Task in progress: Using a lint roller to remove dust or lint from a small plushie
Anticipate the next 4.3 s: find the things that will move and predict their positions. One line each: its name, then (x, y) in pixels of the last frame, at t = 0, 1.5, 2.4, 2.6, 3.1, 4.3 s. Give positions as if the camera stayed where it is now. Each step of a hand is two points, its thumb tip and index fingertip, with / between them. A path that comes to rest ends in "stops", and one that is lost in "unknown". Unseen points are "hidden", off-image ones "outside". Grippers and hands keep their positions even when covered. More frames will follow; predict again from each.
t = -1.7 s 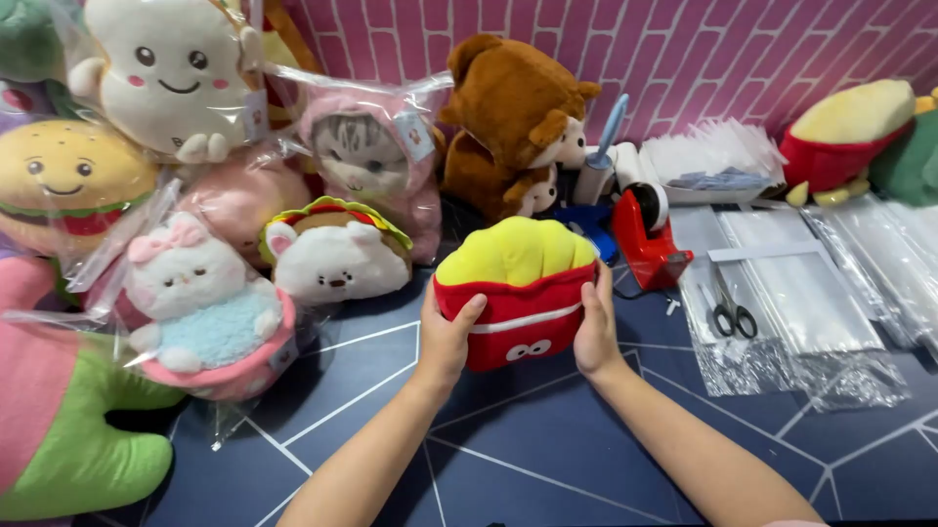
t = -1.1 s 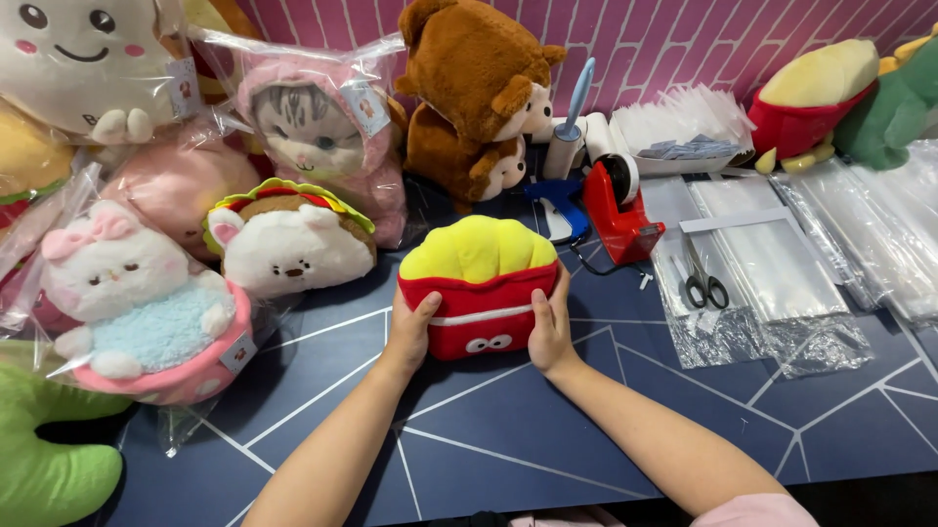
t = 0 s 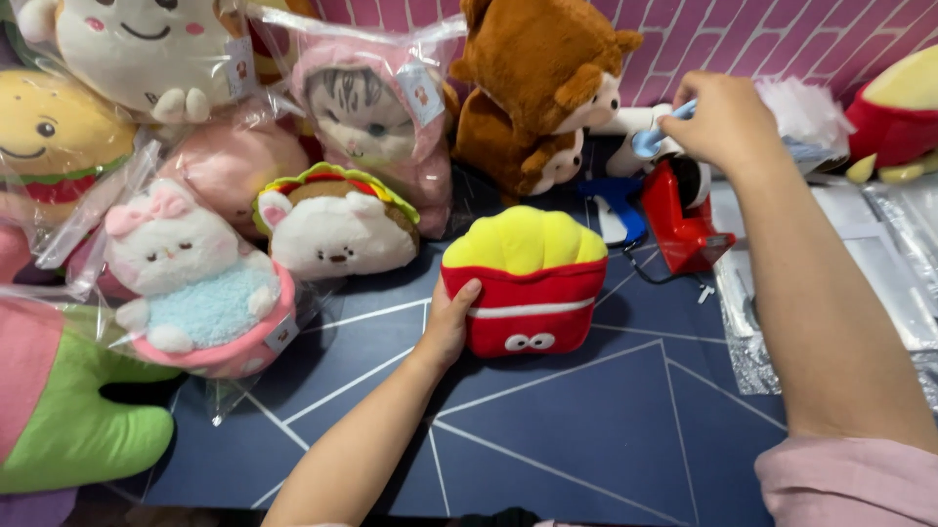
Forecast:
red and yellow french fries plushie: (525, 285) (518, 260) (524, 271) (525, 277) stops
white lint roller with blue handle: (638, 151) (522, 294) (502, 313) (570, 247) (575, 240) (573, 238)
left hand: (475, 281)/(470, 254) (451, 237)/(475, 232) (445, 236)/(481, 233) (450, 243)/(485, 241) (450, 245)/(484, 243) (447, 252)/(480, 248)
right hand: (663, 123)/(676, 116) (565, 343)/(555, 325) (559, 354)/(551, 336) (614, 305)/(609, 285) (616, 299)/(612, 277) (606, 299)/(606, 279)

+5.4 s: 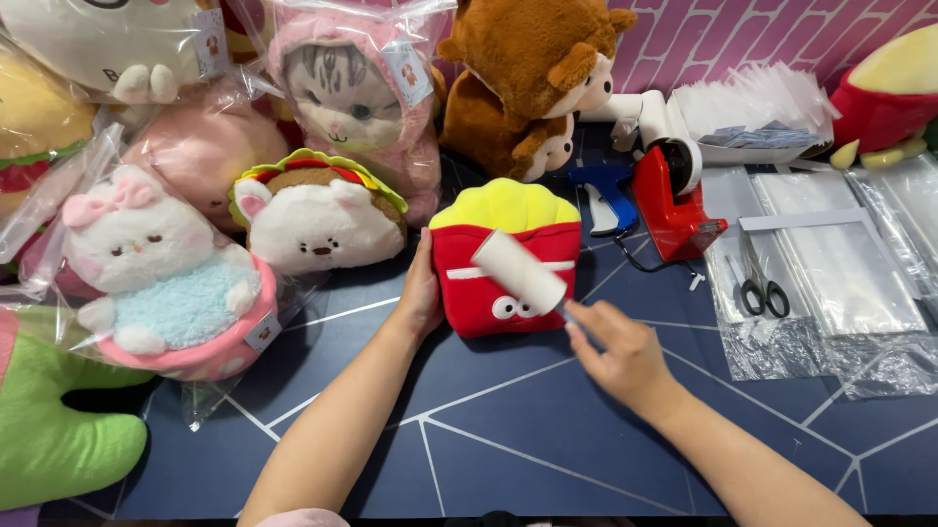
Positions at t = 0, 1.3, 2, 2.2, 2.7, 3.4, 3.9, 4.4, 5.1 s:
white lint roller with blue handle: (523, 275) (503, 314) (569, 238) (510, 301) (509, 300) (520, 285) (505, 307) (505, 303) (504, 311)
left hand: (433, 224)/(466, 222) (436, 220)/(445, 222) (447, 227)/(454, 226) (439, 222)/(449, 226) (443, 226)/(448, 230) (447, 223)/(453, 223) (443, 228)/(451, 228) (444, 227)/(452, 225) (443, 226)/(458, 238)
right hand: (571, 329)/(562, 309) (549, 341)/(569, 349) (603, 279)/(611, 298) (554, 328)/(567, 339) (550, 329)/(564, 338) (562, 315)/(577, 321) (551, 330)/(570, 337) (550, 329)/(571, 334) (551, 342)/(562, 327)

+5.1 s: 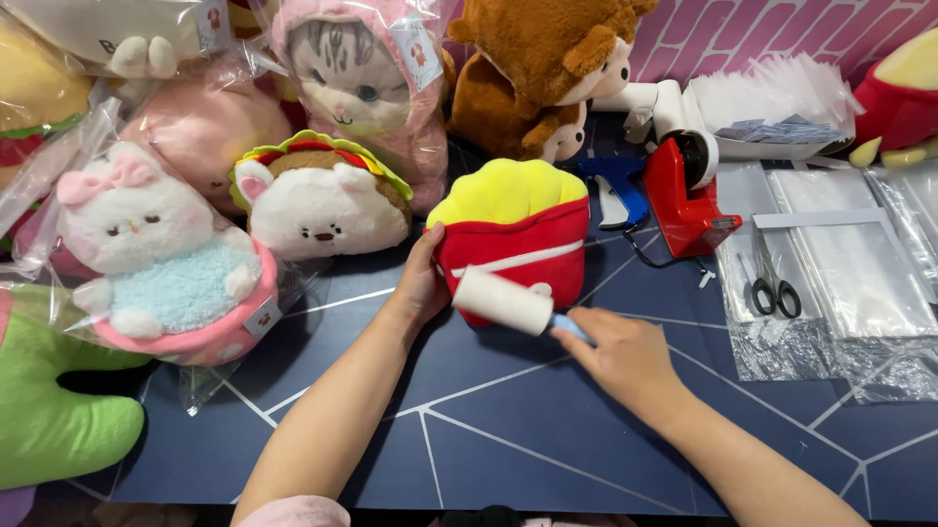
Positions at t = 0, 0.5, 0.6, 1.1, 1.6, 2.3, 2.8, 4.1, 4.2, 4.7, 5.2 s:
red and yellow french fries plushie: (511, 239) (514, 240) (508, 235) (504, 234) (504, 238) (535, 243) (535, 245) (483, 217) (486, 227) (497, 233) (511, 235)
white lint roller with blue handle: (509, 303) (486, 337) (497, 329) (516, 280) (560, 232) (546, 243) (609, 187) (521, 270) (570, 223) (593, 207) (548, 241)
left hand: (449, 214)/(464, 226) (451, 215)/(469, 222) (440, 212)/(465, 224) (446, 215)/(454, 202) (449, 233)/(452, 206) (515, 288)/(482, 232) (530, 301)/(503, 238) (432, 233)/(439, 215) (443, 234)/(447, 216) (449, 235)/(459, 221) (443, 211)/(486, 220)
right hand: (557, 335)/(568, 320) (537, 355)/(549, 344) (549, 345)/(558, 330) (572, 320)/(565, 305) (601, 285)/(598, 269) (588, 300)/(589, 284) (630, 256)/(640, 241) (574, 317)/(570, 299) (607, 282)/(606, 265) (618, 268)/(620, 252) (591, 295)/(590, 275)

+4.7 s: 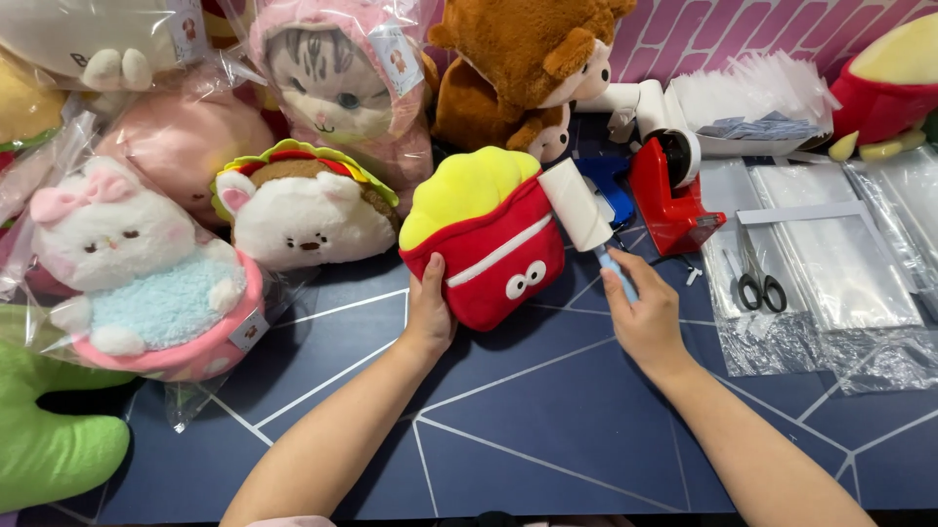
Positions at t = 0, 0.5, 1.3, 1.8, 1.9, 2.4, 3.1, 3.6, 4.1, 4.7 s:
white lint roller with blue handle: (579, 209) (535, 244) (516, 256) (564, 223) (558, 230) (532, 270) (541, 253) (551, 244) (552, 244) (500, 303)
left hand: (436, 241)/(446, 227) (428, 217)/(472, 225) (418, 213)/(479, 223) (442, 241)/(457, 213) (475, 258)/(464, 222) (450, 235)/(449, 219) (444, 232)/(449, 218) (446, 231)/(455, 219) (437, 221)/(456, 223) (413, 215)/(462, 226)
right hand: (606, 269)/(607, 253) (580, 298)/(578, 278) (568, 306)/(563, 286) (603, 279)/(594, 274) (591, 288)/(588, 282) (572, 307)/(581, 309) (579, 292)/(590, 304) (587, 282)/(596, 305) (588, 285)/(600, 301) (544, 325)/(562, 333)

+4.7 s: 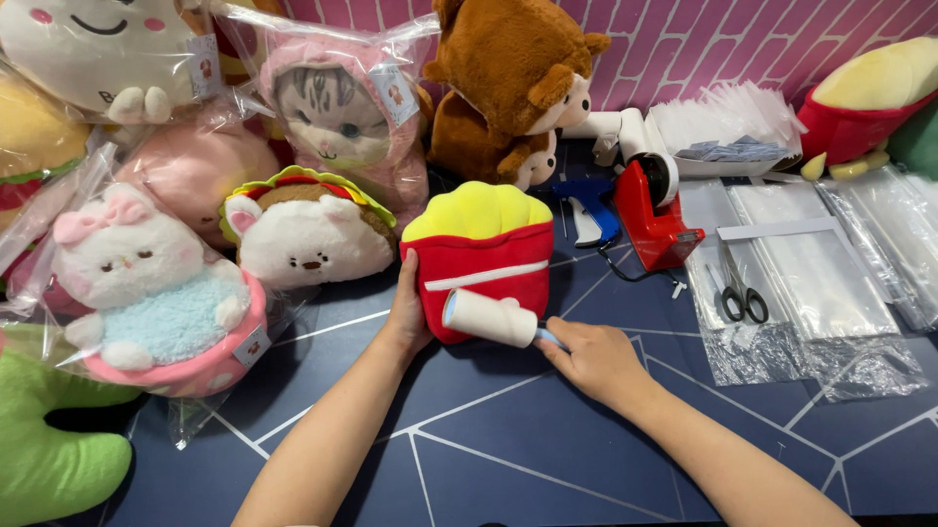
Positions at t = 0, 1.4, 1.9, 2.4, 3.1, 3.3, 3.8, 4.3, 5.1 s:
white lint roller with blue handle: (495, 319) (504, 302) (509, 298) (498, 312) (541, 262) (496, 306) (497, 307) (490, 321) (547, 260)
left hand: (411, 235)/(458, 245) (425, 231)/(461, 245) (429, 233)/(458, 242) (424, 236)/(455, 243) (441, 249)/(451, 247) (438, 239)/(456, 241) (434, 237)/(452, 241) (430, 235)/(452, 242) (436, 244)/(451, 241)
right hand: (538, 340)/(557, 348) (544, 335)/(561, 341) (548, 329)/(567, 340) (541, 333)/(559, 350) (576, 301)/(587, 321) (539, 332)/(554, 348) (540, 332)/(555, 346) (534, 341)/(554, 353) (579, 301)/(593, 315)

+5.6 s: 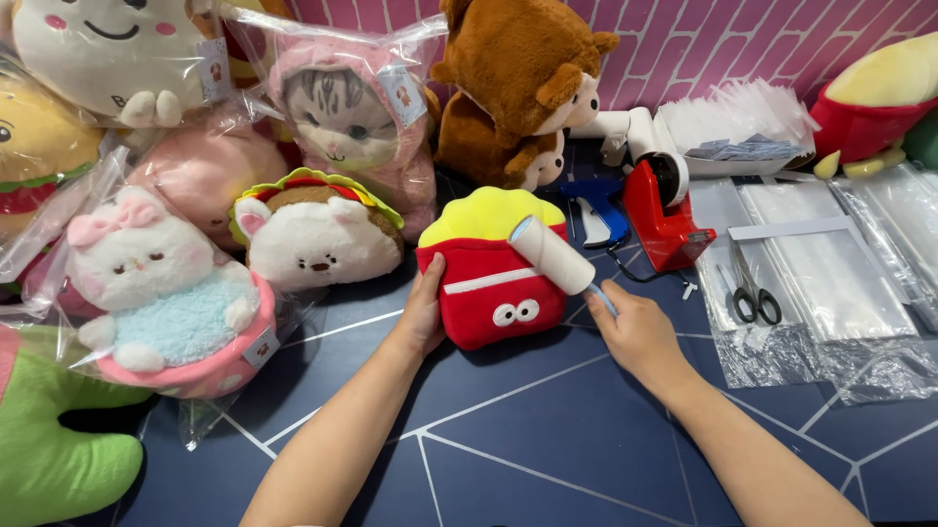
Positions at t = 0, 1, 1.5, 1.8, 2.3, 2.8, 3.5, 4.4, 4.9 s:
red and yellow french fries plushie: (494, 269) (493, 272) (492, 272) (493, 270) (492, 274) (511, 273) (526, 281) (519, 270) (509, 260)
white lint roller with blue handle: (557, 259) (540, 273) (534, 285) (538, 278) (575, 245) (544, 263) (584, 226) (593, 217) (577, 224)
left hand: (444, 247)/(457, 245) (428, 235)/(468, 255) (428, 233)/(467, 253) (427, 242)/(462, 251) (426, 256)/(454, 254) (503, 318)/(456, 246) (524, 335)/(483, 269) (512, 316)/(468, 255) (510, 306)/(453, 246)
right hand: (589, 298)/(606, 317) (574, 312)/(588, 319) (570, 323)/(589, 330) (578, 315)/(594, 325) (605, 287)/(616, 308) (589, 324)/(587, 304) (605, 300)/(612, 281) (616, 286)/(619, 264) (608, 288)/(607, 266)

